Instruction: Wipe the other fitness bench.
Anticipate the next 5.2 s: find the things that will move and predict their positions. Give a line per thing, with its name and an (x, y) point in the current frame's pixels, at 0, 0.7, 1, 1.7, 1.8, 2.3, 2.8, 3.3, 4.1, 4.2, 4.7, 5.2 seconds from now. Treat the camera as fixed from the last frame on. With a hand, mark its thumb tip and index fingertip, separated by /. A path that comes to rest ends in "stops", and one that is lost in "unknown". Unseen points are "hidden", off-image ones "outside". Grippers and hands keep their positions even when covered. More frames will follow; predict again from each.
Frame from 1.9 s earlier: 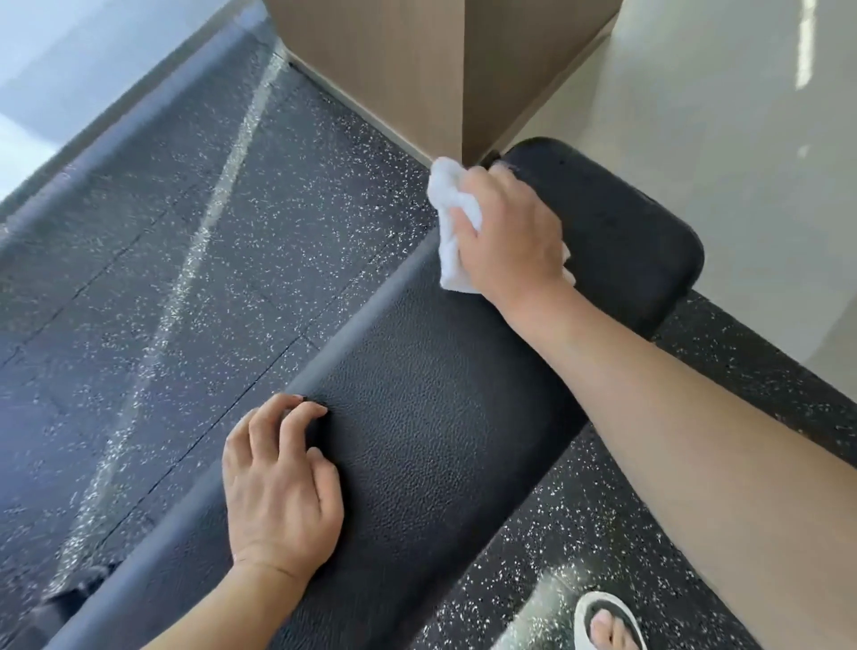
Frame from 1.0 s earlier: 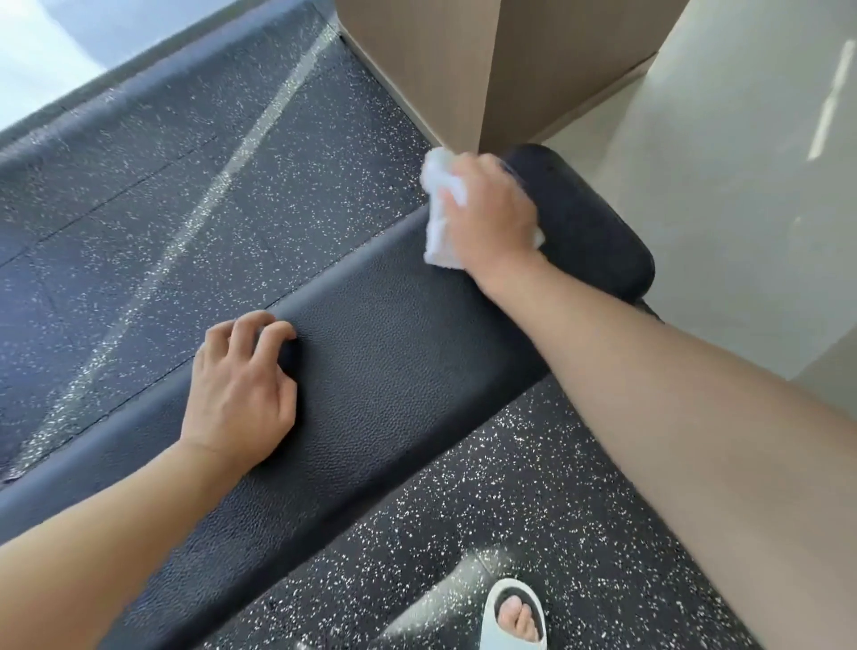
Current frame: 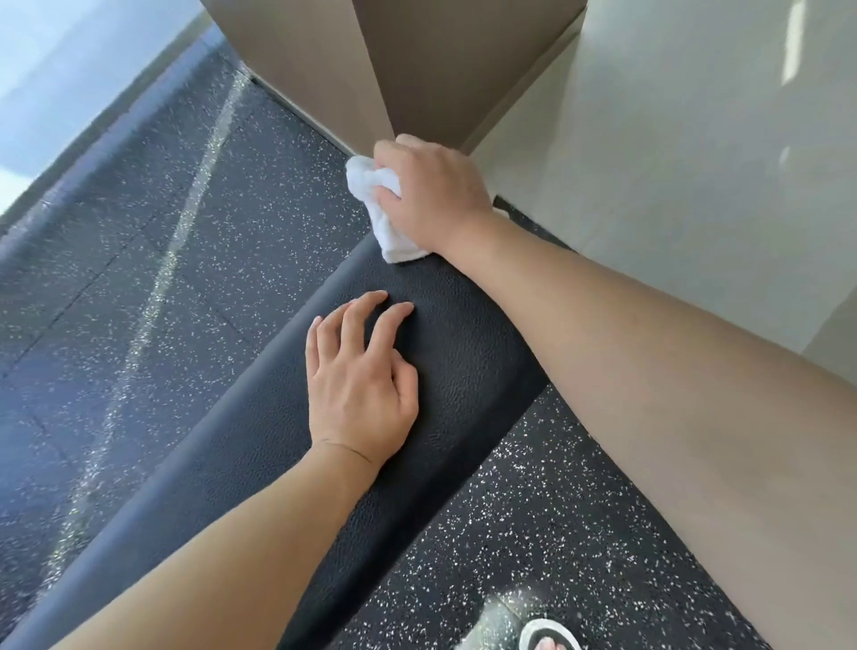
small white towel: (384, 208) (460, 238) (484, 276) (441, 224) (495, 233) (500, 403) (518, 412) (453, 493) (428, 529) (482, 453) outside outside
left hand: (391, 354)/(400, 309) (389, 355)/(399, 307) (389, 358)/(398, 309) (390, 358)/(399, 309) (390, 357)/(399, 308) (389, 359)/(400, 311) (388, 358)/(404, 313) (356, 468)/(381, 415) (330, 518)/(355, 457) (330, 521)/(357, 459) (255, 615)/(294, 573) outside
right hand: (382, 183)/(390, 176) (456, 215)/(466, 211) (482, 259)/(493, 249) (443, 202)/(446, 200) (503, 217)/(524, 224) (510, 394)/(528, 387) (543, 412)/(545, 411) (477, 489)/(482, 480) (447, 515)/(456, 508) (506, 451)/(508, 451) outside outside

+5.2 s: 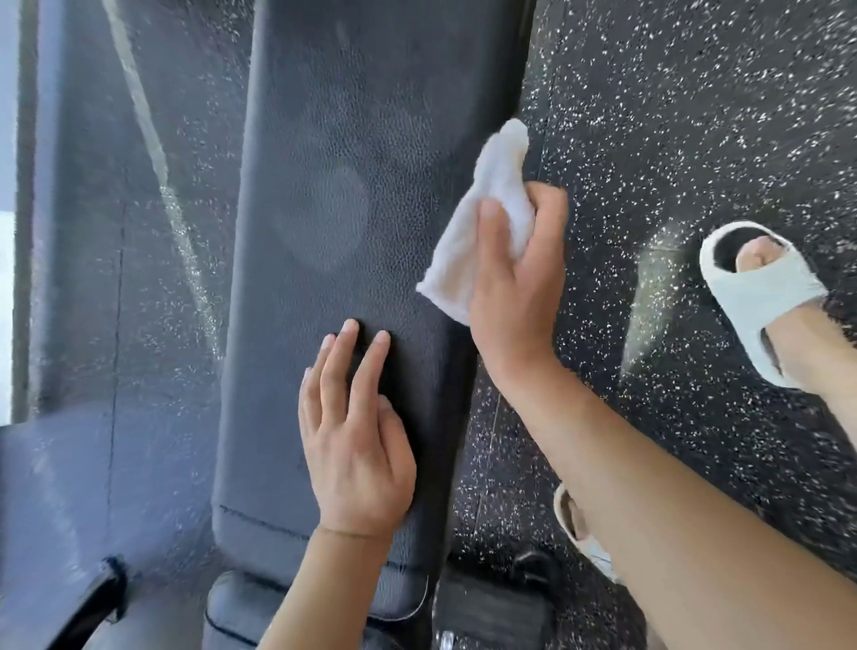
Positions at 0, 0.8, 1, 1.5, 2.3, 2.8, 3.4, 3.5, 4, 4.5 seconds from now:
small white towel: (477, 225) (474, 283) (460, 490) (367, 349) (269, 292) (227, 352) (215, 474) (216, 397) (231, 427) (248, 131)
left hand: (369, 395)/(375, 334) (367, 396)/(373, 336) (370, 398)/(377, 335) (355, 385)/(329, 348) (306, 378)/(275, 348) (276, 515)/(254, 481) (278, 512)/(256, 482) (269, 477)/(252, 453) (254, 461)/(246, 451) (272, 230)/(245, 225)
right hand: (495, 202)/(505, 203) (499, 264)/(504, 265) (467, 465)/(467, 462) (365, 345)/(384, 329) (249, 290)/(253, 266) (187, 364)/(216, 336) (190, 503)/(198, 477) (195, 425)/(204, 401) (195, 456)/(213, 434) (220, 168)/(243, 153)

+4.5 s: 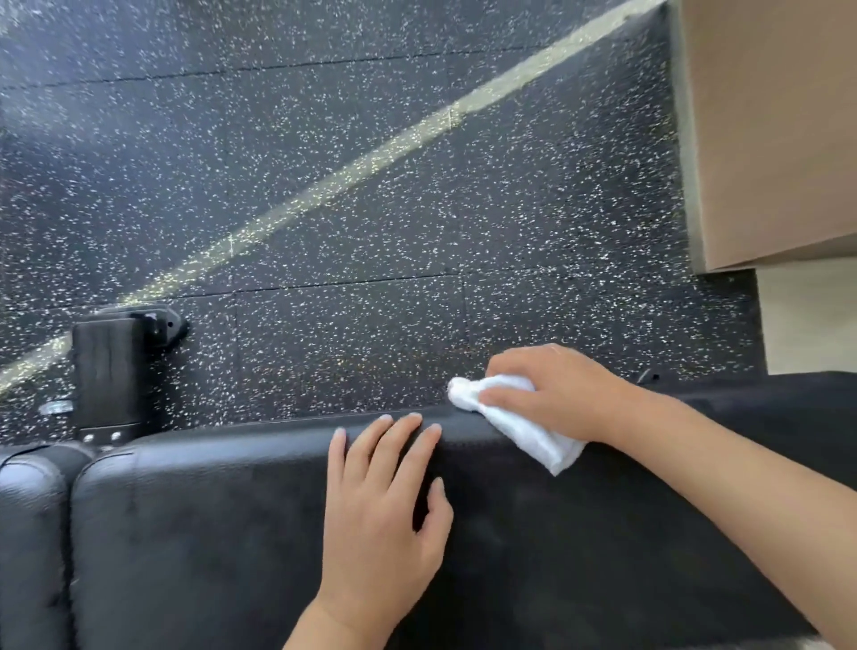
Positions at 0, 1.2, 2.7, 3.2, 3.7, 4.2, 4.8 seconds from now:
small white towel: (520, 422) (784, 402) outside outside outside outside outside
left hand: (432, 481)/(432, 430) (719, 447)/(706, 399) (808, 406)/(794, 374) (810, 408)/(792, 373) (835, 411)/(805, 380) (769, 487)/(818, 442) outside
right hand: (481, 392)/(499, 399) (773, 356)/(782, 379) outside outside outside outside outside

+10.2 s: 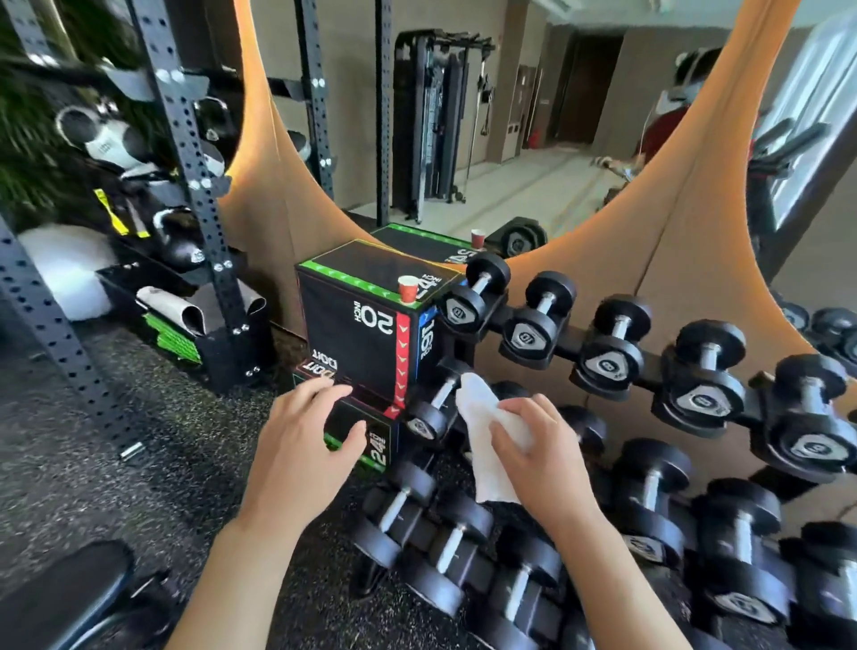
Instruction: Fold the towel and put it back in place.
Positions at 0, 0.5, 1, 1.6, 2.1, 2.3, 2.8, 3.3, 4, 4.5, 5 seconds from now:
small white towel: (490, 436) (449, 333) (393, 295) (273, 264) (271, 255) (287, 245) (330, 245) (324, 225) (361, 244) (367, 261) (351, 260)
left hand: (358, 424)/(348, 389) (348, 333)/(339, 310) (297, 296)/(286, 278) (189, 258)/(185, 243) (199, 251)/(196, 237) (224, 234)/(222, 222) (291, 233)/(294, 225) (285, 209)/(290, 199) (330, 220)/(336, 213) (341, 240)/(349, 236) (347, 253)/(356, 251)
right hand: (497, 426)/(494, 413) (454, 326)/(452, 316) (397, 288)/(396, 279) (276, 257)/(276, 251) (274, 250)/(274, 245) (291, 241)/(291, 235) (335, 243)/(337, 239) (329, 223)/(329, 219) (365, 242)/(367, 241) (356, 261)/(364, 261) (359, 263)/(358, 260)

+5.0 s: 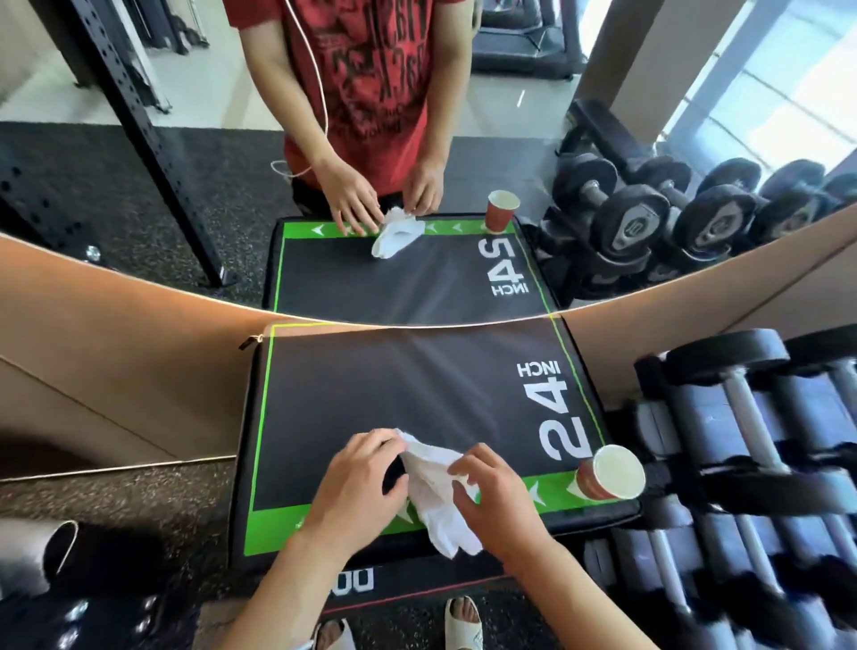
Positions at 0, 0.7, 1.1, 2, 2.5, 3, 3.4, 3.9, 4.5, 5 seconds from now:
small white towel: (435, 490) (440, 492) (440, 493) (446, 460) (442, 462) (419, 433) (412, 434) (416, 450) stops
left hand: (401, 475)/(410, 446) (422, 483)/(428, 458) (422, 470)/(420, 458) (413, 460)/(417, 458) (384, 450)/(388, 443) (320, 429)/(322, 417) (360, 463)/(370, 437) (345, 443)/(352, 456) (328, 463)/(327, 465) (327, 469)/(319, 480)
right hand: (457, 484)/(450, 480) (436, 486)/(441, 454) (454, 476)/(455, 470) (447, 471)/(460, 447) (485, 459)/(488, 450) (501, 406)/(501, 378) (473, 458)/(468, 439) (482, 474)/(477, 460) (505, 451)/(510, 439) (503, 443)/(507, 443)

